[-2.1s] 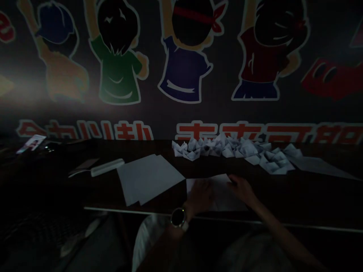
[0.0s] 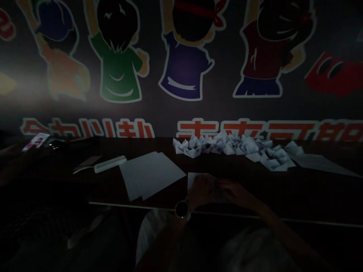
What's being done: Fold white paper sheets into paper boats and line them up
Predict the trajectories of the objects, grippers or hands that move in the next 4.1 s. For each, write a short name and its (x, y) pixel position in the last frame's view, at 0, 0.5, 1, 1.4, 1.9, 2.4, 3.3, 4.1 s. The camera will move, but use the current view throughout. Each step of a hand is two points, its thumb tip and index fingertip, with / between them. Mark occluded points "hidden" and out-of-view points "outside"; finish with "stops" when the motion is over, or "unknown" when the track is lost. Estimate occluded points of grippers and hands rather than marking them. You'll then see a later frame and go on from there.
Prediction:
right hand: (223, 190)/(214, 185) (213, 179)/(209, 176) (241, 202)/(233, 192) (230, 212)/(225, 198) (231, 206)/(223, 204) (220, 181)/(220, 182) (224, 180)/(220, 178) (233, 210)/(230, 197)

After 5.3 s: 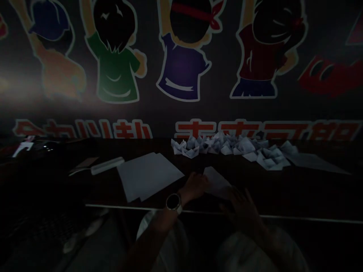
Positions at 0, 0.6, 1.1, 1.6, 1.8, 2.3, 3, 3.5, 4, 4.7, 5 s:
left hand: (205, 187)/(212, 188) (215, 193)/(219, 189) (218, 199)/(220, 195) unknown
right hand: (221, 208)/(221, 191) (228, 208)/(224, 192) (230, 202)/(223, 195) (228, 198)/(222, 195) (226, 194)/(221, 193) (223, 189)/(223, 191) (226, 190)/(225, 190) (238, 190)/(239, 192) (233, 192)/(230, 186) (232, 189)/(235, 192) (232, 188)/(235, 192)

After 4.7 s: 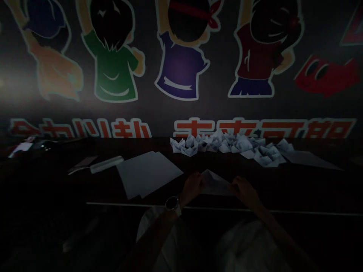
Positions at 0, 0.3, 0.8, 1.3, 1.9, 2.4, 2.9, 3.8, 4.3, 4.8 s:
white paper sheet being folded: (213, 184) (214, 184) (214, 184) (211, 183) (210, 183) (195, 183) (206, 184) stops
left hand: (203, 184)/(204, 183) (203, 183)/(203, 184) (206, 183)/(207, 181) (224, 212)/(216, 190) (216, 217)/(215, 189) (205, 213)/(198, 187) (210, 215)/(207, 191) (196, 190)/(199, 188) (199, 190)/(200, 188) unknown
right hand: (230, 185)/(233, 188) (230, 184)/(233, 188) (230, 184)/(232, 187) (231, 184)/(233, 187) (216, 204)/(213, 188) (232, 209)/(234, 189) (216, 211)/(216, 190) (216, 192)/(213, 187) (213, 186)/(211, 188) (213, 180)/(213, 181)

